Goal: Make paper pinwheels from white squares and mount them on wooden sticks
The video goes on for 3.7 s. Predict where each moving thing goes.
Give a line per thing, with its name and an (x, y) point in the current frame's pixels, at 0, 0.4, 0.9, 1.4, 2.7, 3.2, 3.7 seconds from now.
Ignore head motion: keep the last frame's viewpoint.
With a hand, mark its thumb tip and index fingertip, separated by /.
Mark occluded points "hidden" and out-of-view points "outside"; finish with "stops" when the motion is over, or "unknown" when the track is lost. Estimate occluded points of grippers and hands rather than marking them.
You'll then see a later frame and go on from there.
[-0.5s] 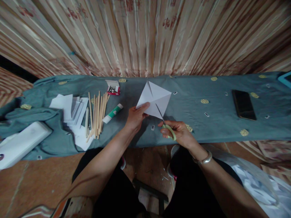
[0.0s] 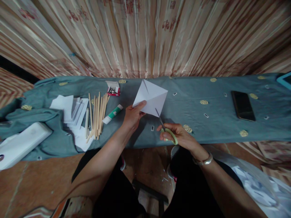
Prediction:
white paper square with diagonal slits: (151, 98) (152, 100) (163, 117) (159, 110) (151, 101) stops
green-handled scissors: (165, 130) (181, 117) (181, 115) (177, 112) (161, 131) stops
left hand: (148, 102)/(145, 102) (148, 102)/(146, 102) (160, 112)/(159, 114) (164, 117)/(161, 115) (154, 107)/(152, 105) (155, 106)/(152, 106) (153, 107)/(150, 108)
right hand: (161, 135)/(158, 133) (175, 121)/(172, 118) (170, 123)/(172, 117) (165, 117)/(169, 114) (156, 134)/(155, 135) stops

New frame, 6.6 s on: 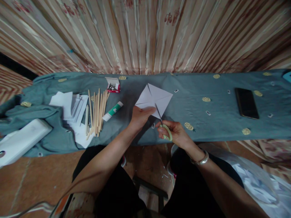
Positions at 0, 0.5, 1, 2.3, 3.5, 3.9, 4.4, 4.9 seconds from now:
white paper square with diagonal slits: (154, 101) (154, 101) (150, 97) (150, 112) stops
green-handled scissors: (163, 125) (163, 125) (162, 128) (188, 110) (189, 113) stops
green and white glue stick: (114, 110) (114, 110) (114, 110) (114, 110) (151, 116) (166, 101) (162, 100) (157, 103)
white glue stick cap: (106, 117) (106, 117) (106, 117) hidden (143, 127) (133, 123) (124, 120) (124, 120)
left hand: (157, 108)/(151, 112) (157, 108)/(150, 113) (154, 106)/(150, 106) (116, 115)/(116, 106) (152, 122)/(156, 122) (131, 113)/(135, 108) (153, 130)/(154, 118) (153, 132)/(154, 119)
right hand: (157, 129)/(158, 130) (157, 129)/(157, 130) (155, 134)/(156, 131) (186, 113)/(194, 113) (155, 115)/(153, 115) (166, 99)/(165, 106) (157, 106)/(160, 107) (153, 110)/(156, 107)

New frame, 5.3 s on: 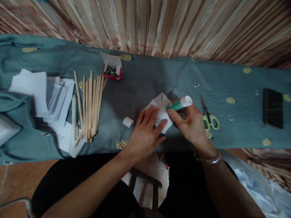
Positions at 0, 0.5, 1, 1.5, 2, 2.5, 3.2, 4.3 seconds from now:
green and white glue stick: (179, 104) (175, 103) (171, 106) (175, 108) (175, 104) (181, 102) (212, 104) (178, 126)
white glue stick cap: (128, 122) (128, 122) (128, 122) (128, 122) (128, 122) (128, 122) (127, 123) (148, 128)
right hand: (168, 110)/(171, 107) (165, 109)/(169, 107) (162, 113)/(165, 110) (166, 115)/(168, 110) (166, 112)/(168, 109) (172, 107)/(172, 104) (223, 98)/(205, 105) (184, 131)/(177, 121)

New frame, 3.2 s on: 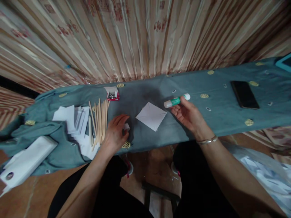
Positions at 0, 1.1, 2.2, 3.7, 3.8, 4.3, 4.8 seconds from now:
green and white glue stick: (177, 101) (157, 120) (155, 125) (133, 116) stops
white glue stick cap: (126, 127) (139, 126) (142, 128) (125, 122) stops
left hand: (126, 130)/(130, 117) (146, 127)/(143, 123) (149, 131)/(147, 125) (152, 131)/(153, 121) (152, 131)/(154, 122) (153, 127)/(154, 124) (150, 129)/(153, 127)
right hand: (180, 96)/(176, 103) (158, 121)/(156, 117) (153, 124)/(153, 126) (163, 126)/(156, 119) (162, 127)/(156, 120) (160, 130)/(157, 120) (159, 139)/(157, 124)

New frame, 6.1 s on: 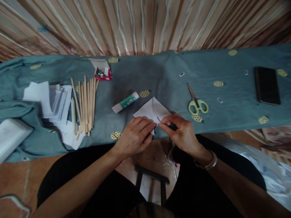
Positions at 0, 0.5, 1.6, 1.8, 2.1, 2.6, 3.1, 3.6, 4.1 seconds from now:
left hand: (152, 133)/(157, 126) (152, 134)/(158, 126) (152, 134)/(159, 126) (152, 134)/(158, 126) (153, 134)/(158, 126) (153, 133)/(157, 126) (150, 130)/(155, 125) (141, 121)/(150, 118) (146, 115)/(156, 110)
right hand: (160, 124)/(161, 125) (160, 125)/(160, 128) (160, 125)/(159, 125) (162, 124)/(155, 120) (163, 124)/(152, 121) (163, 123)/(153, 120) (171, 113)/(164, 105) (170, 121)/(166, 120) (171, 127)/(166, 125)

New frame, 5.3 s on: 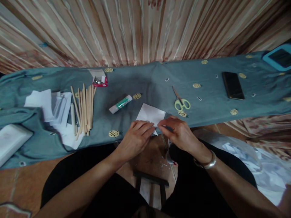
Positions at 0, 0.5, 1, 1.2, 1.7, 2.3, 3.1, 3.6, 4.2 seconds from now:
right hand: (160, 126)/(157, 128) (158, 122)/(155, 115) (157, 121)/(154, 114) (157, 121)/(153, 114) (157, 121)/(154, 114) (157, 121)/(154, 115) (156, 121)/(152, 118) (155, 121)/(150, 118) (151, 125)/(146, 121)

